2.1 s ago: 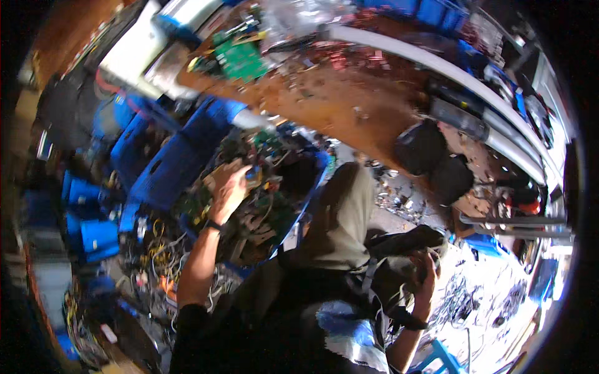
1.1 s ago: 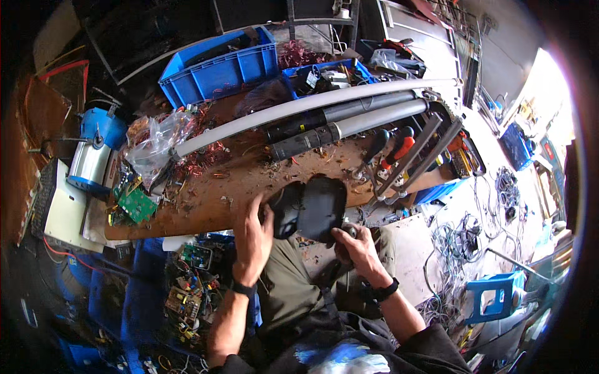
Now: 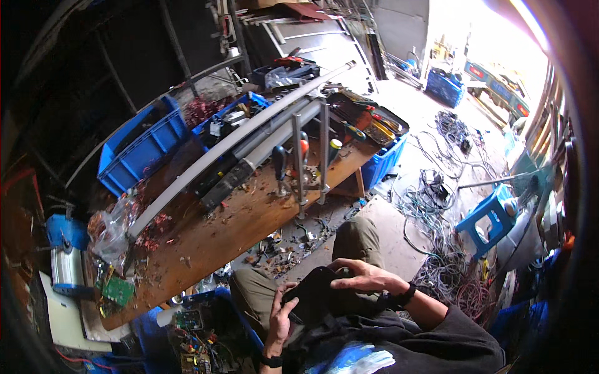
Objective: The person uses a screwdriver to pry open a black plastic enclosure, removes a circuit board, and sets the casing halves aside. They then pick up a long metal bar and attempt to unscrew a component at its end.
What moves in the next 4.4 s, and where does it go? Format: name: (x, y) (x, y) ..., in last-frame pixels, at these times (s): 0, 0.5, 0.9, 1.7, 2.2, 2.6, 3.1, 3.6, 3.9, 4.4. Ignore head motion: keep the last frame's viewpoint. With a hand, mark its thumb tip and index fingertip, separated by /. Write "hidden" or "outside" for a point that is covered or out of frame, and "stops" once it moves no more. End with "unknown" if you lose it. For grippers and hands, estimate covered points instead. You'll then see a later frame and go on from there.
black plastic casing half: (312, 295) (328, 279) (355, 262) (412, 282) (411, 214) (383, 147) (355, 103) (343, 111) stops
dark green-handled screwdriver: (343, 273) (356, 261) (384, 248) (412, 245) (426, 243) (402, 185) (378, 133) hidden hidden hidden
left hand: (295, 301)/(295, 286) (317, 278)/(314, 267) (344, 263)/(329, 244) (281, 296)/(276, 286) (264, 308)/(258, 296) (248, 315)/(245, 305) (228, 325)/(229, 314) (227, 321)/(220, 310) (194, 245)/(186, 233) (182, 193)/(170, 184)
right hand: (332, 284)/(330, 269) (345, 268)/(341, 262) (373, 254)/(371, 243) (417, 284)/(419, 284) (422, 220)/(425, 216) (395, 153)/(399, 149) (366, 104)/(367, 108) (378, 94)/(379, 86) (403, 120)/(401, 107) (445, 205)/(441, 127)

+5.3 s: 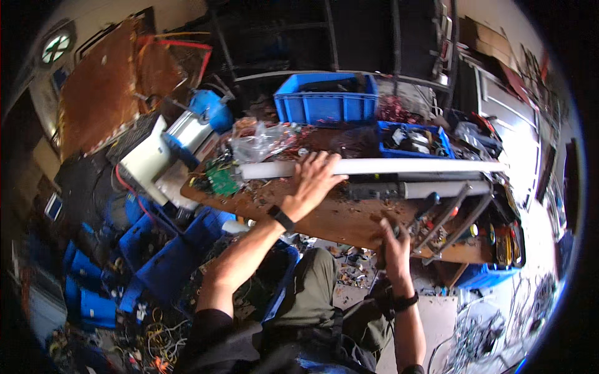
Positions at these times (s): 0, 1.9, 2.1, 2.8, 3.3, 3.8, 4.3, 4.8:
long black and white tube light bar: (379, 166) (370, 201) (367, 203) (397, 199) (406, 198) (371, 184) (311, 157) (319, 176)
dark green-handled screwdriver: (386, 245) (403, 219) (397, 220) (366, 238) (342, 258) (326, 232) (306, 205) (331, 204)
left hand: (344, 177)/(336, 157) (255, 246)/(242, 219) (252, 247)/(236, 220) (199, 270)/(187, 253) (192, 276)/(185, 260) (194, 286)/(184, 273) (188, 294)/(170, 280) (260, 334)/(241, 315)
right hand: (383, 223)/(382, 220) (423, 183)/(411, 196) (421, 187)/(411, 192) (378, 203)/(380, 197) (339, 224)/(354, 207) (313, 209)/(329, 195) (296, 159)/(298, 157) (329, 154)/(316, 164)

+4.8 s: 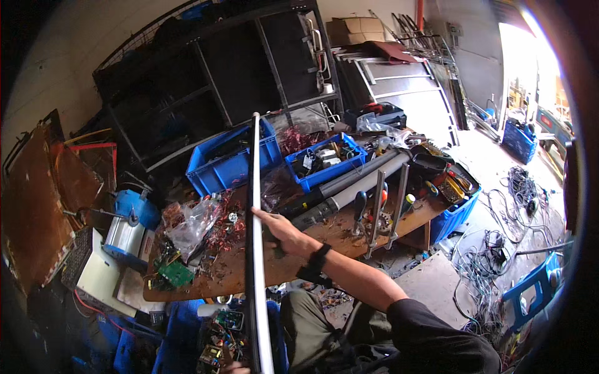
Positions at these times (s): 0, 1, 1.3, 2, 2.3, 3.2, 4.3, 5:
long black and white tube light bar: (255, 234) (389, 221) (413, 209) (427, 173) (423, 168) (423, 173) (342, 245) (374, 245)
dark green-handled screwdriver: (278, 250) hidden hidden (412, 271) (414, 273) (417, 275) hidden hidden
left hand: outside (434, 311)/(458, 268) (457, 295)/(478, 246) (479, 244)/(503, 195) (481, 243)/(497, 194) (483, 237)/(490, 198) (369, 333)/(355, 336) (392, 320)/(403, 305)
right hand: (255, 210)/(248, 223) (362, 298)/(378, 232) (395, 273)/(407, 214) (403, 212)/(410, 192) (413, 209)/(410, 194) (422, 203)/(414, 195) (329, 296)/(336, 245) (370, 303)/(383, 246)

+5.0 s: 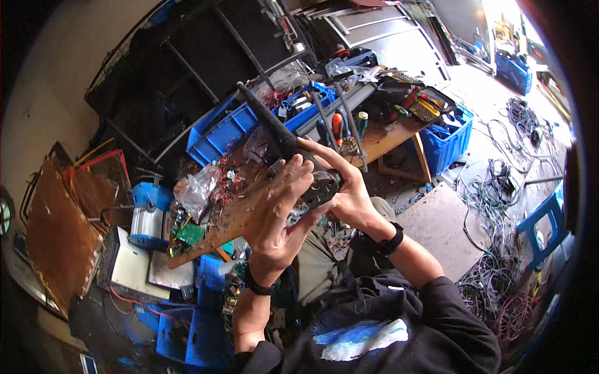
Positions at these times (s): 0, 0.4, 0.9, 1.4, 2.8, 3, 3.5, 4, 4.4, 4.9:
long black and white tube light bar: (277, 132) (303, 111) (315, 111) (293, 146) (330, 140) stops
dark green-handled screwdriver: hidden hidden hidden (357, 209) (446, 243) (448, 241) (451, 237) (452, 247) stops
left hand: (325, 202)/(306, 172) (366, 188)/(366, 134) (385, 191)/(386, 140) (296, 173)/(301, 163) (351, 144)/(361, 148) (355, 143)/(362, 148) (360, 145)/(370, 151) (367, 158)/(376, 159) stops
right hand: (299, 186)/(299, 139) (329, 177)/(349, 135) (351, 171)/(372, 150) (326, 217)/(342, 194) (460, 264)/(481, 257) (462, 266)/(484, 256) (476, 254)/(486, 242) (467, 263)/(477, 256) (453, 267)/(469, 257) (455, 268)/(468, 255)

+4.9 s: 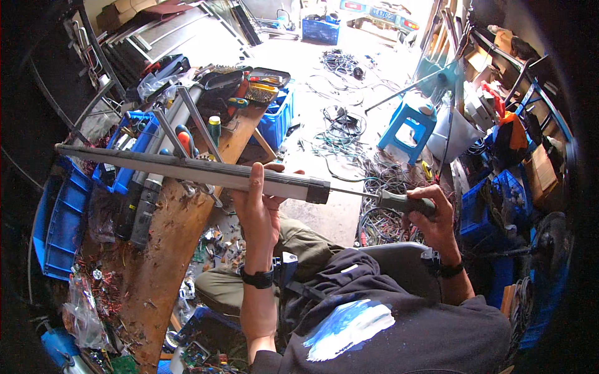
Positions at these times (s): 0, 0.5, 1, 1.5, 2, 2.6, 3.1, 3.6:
dark green-handled screwdriver: (389, 200) (387, 197) (386, 194) (384, 195) (386, 192) (380, 197) (385, 198) (376, 198)
left hand: (255, 166)/(253, 163) (257, 168)/(252, 165) (270, 171)/(270, 165) (301, 181)/(298, 168) (296, 183)/(291, 169) (298, 184)/(291, 171) (295, 190)/(282, 171) (287, 191)/(277, 180)
right hand: (409, 209)/(411, 192) (407, 206)/(410, 193) (414, 192)/(415, 185) (417, 192)/(415, 181) (416, 197)/(419, 177) (408, 191)/(411, 171) (410, 201)/(419, 175) (401, 196)/(406, 179)

